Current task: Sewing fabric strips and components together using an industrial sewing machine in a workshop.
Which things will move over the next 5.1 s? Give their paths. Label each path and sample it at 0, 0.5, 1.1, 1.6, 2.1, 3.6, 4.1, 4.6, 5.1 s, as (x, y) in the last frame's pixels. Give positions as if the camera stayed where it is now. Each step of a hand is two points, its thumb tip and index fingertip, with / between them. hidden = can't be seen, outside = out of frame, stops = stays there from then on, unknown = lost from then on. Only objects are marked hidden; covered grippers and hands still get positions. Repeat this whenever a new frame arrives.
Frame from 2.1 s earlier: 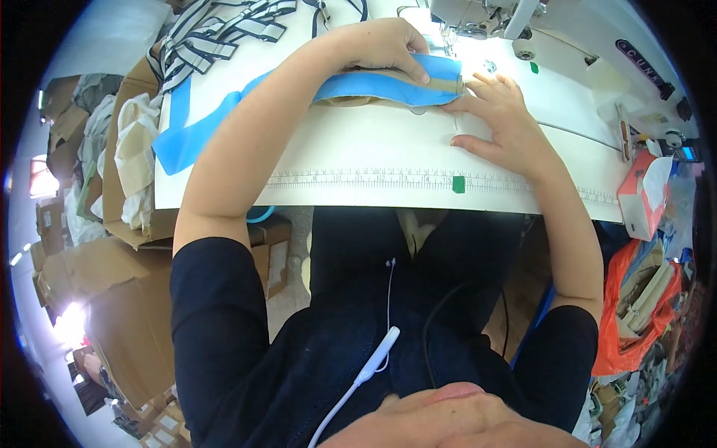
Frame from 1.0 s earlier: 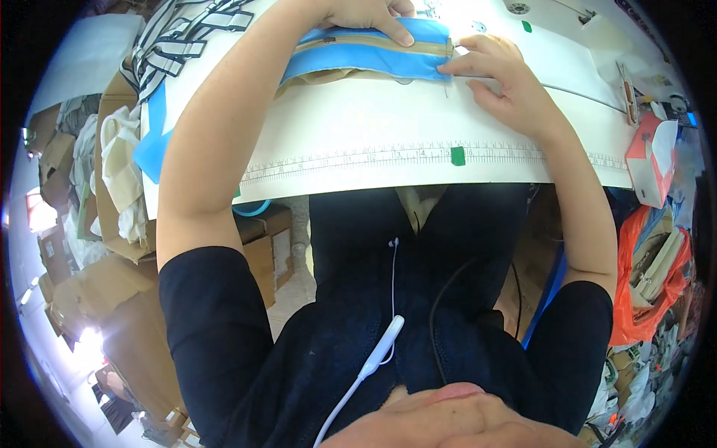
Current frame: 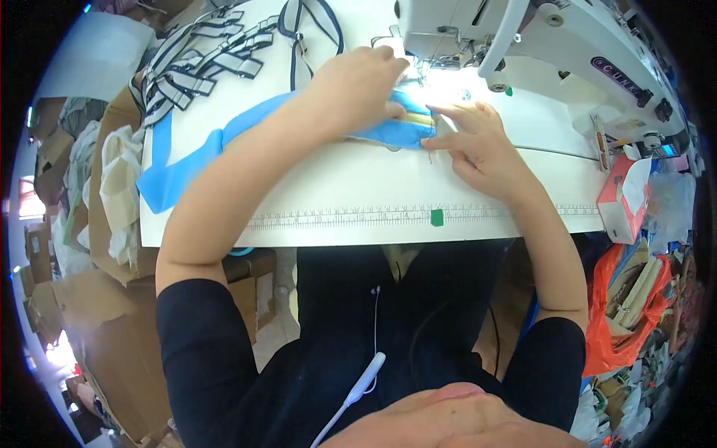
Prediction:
blue and beige zippered bag panel with striped strap: (274, 113) (293, 113) (294, 115) (291, 114) (275, 115) hidden (269, 111) (271, 110) (278, 113)
left hand: (397, 109)/(401, 81) (406, 140)/(420, 119) (409, 136)/(424, 116) (406, 139)/(422, 120) (409, 131)/(423, 115) (114, 177)/(115, 176) (125, 147)/(127, 148) (136, 146)/(127, 159) (136, 94)/(132, 99)
right hand: (458, 150)/(431, 145) (459, 154)/(432, 147) (460, 157)/(432, 148) (456, 144)/(436, 130) (459, 147)/(435, 133) unknown

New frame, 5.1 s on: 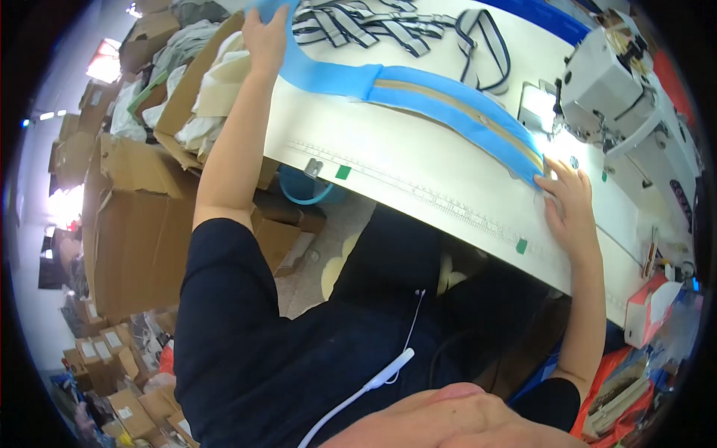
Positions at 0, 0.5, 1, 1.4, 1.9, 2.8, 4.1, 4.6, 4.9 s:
blue and beige zippered bag panel with striped strap: (428, 95) (428, 93) (446, 105) (451, 107) (450, 110) (447, 108) (447, 109) (452, 104) (452, 100)
left hand: (294, 8)/(286, 10) (487, 153)/(523, 148) (516, 169)/(531, 164) (516, 168)/(535, 167) (514, 168)/(533, 169) (516, 170)/(532, 167) (517, 176)/(530, 167) (529, 164)/(536, 155) (528, 162)/(535, 152)

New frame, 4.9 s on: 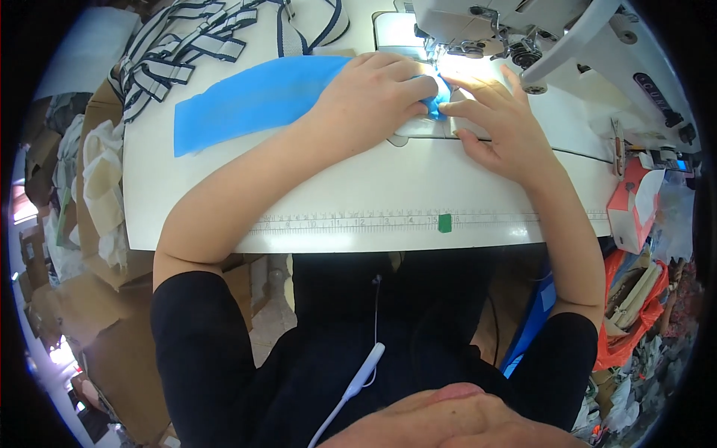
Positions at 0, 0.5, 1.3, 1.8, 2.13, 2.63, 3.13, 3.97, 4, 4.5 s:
blue and beige zippered bag panel with striped strap: (297, 87) (298, 87) (296, 90) (296, 89) (293, 86) (296, 89) (292, 92) (290, 74) (289, 74) (297, 73)
left hand: (422, 109)/(426, 95) (422, 104)/(428, 90) (420, 103)/(426, 93) (417, 109)/(423, 93) (410, 109)/(417, 99) (418, 99)/(422, 90) (416, 101)/(419, 93) (414, 78)/(420, 68) stops
right hand: (468, 129)/(450, 113) (467, 123)/(453, 109) (475, 127)/(451, 116) (468, 127)/(451, 119) (449, 119)/(450, 115) (460, 116)/(450, 105) (466, 130)/(448, 111) (467, 109)/(448, 92) (469, 109)/(449, 92) (477, 98)/(451, 86)

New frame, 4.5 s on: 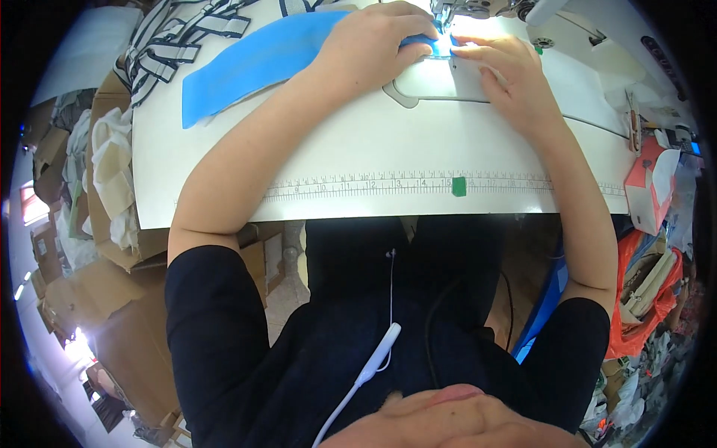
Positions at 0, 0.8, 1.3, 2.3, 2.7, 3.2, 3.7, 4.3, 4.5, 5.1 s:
blue and beige zippered bag panel with striped strap: (300, 44) (294, 26) (288, 32) (275, 68) (286, 66) (277, 66) (279, 73) (286, 126) (288, 159) (306, 205)
left hand: (423, 43)/(422, 34) (415, 24)/(415, 19) (415, 20)/(412, 13) (400, 75)/(409, 49) (411, 68)/(420, 49) (399, 78)/(401, 34) (406, 86)/(418, 38) (208, 88)/(194, 58) (249, 71)/(221, 55) (283, 177)/(242, 121)
right hand: (487, 65)/(460, 53) (482, 63)/(457, 39) (482, 70)/(459, 37) (453, 106)/(432, 90) (453, 111)/(432, 97) (455, 107)/(444, 80) (450, 94)/(466, 78) (411, 218)/(395, 213) (336, 273)/(325, 272) (345, 183)/(330, 106)

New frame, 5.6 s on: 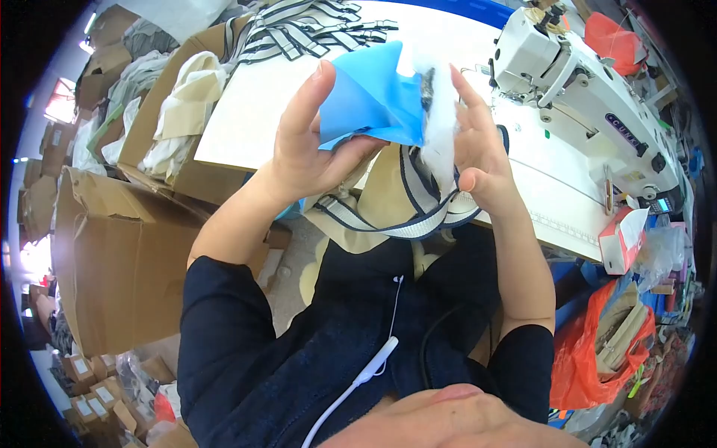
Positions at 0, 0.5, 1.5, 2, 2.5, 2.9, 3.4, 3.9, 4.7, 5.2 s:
blue and beige zippered bag panel with striped strap: (390, 151) (360, 117) (467, 113) (419, 128) (410, 128) (407, 121) (447, 151) (485, 171) (452, 168) (457, 172)
left hand: (376, 134)/(327, 57) (312, 60)/(176, 5) (466, 37)/(466, 11) (417, 35)/(424, 17) (411, 24)/(427, 7) (415, 25)/(445, 12) (474, 134)/(488, 94) (437, 140)/(456, 141) (434, 111)/(450, 88) (469, 143)/(480, 135)
right hand: (461, 185)/(448, 72) (384, 187)/(398, 109) (589, 81)/outside (435, 184)/(408, 130) (518, 117)/(522, 85) (454, 123)/(439, 65) (474, 54)/(455, 27) (593, 175)/(613, 149) (533, 177)/(511, 161) (541, 177)/(529, 157)

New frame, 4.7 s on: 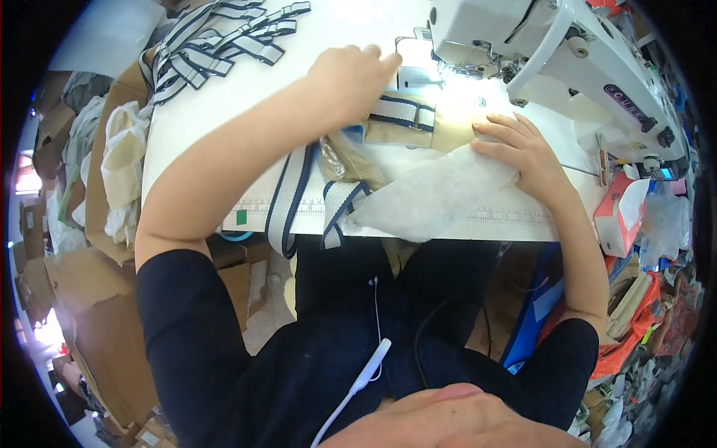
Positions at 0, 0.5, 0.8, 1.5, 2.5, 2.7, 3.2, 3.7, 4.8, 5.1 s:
left hand: (367, 102)/(383, 67) (418, 135)/(430, 121) (418, 117)/(430, 109) (397, 93)/(395, 87) (392, 120)/(407, 110) (405, 128)/(429, 109) (413, 135)/(438, 123) (412, 132)/(434, 123) (418, 119)/(434, 110) (422, 116)/(439, 107)
right hand: (507, 157)/(476, 144) (518, 156)/(499, 135) (512, 178)/(494, 123) (463, 104)/(466, 90) (474, 147)/(462, 141) (471, 146)/(458, 142) (471, 152)/(455, 143) (473, 153)/(455, 146) (483, 141)/(457, 132) (484, 136)/(460, 130)

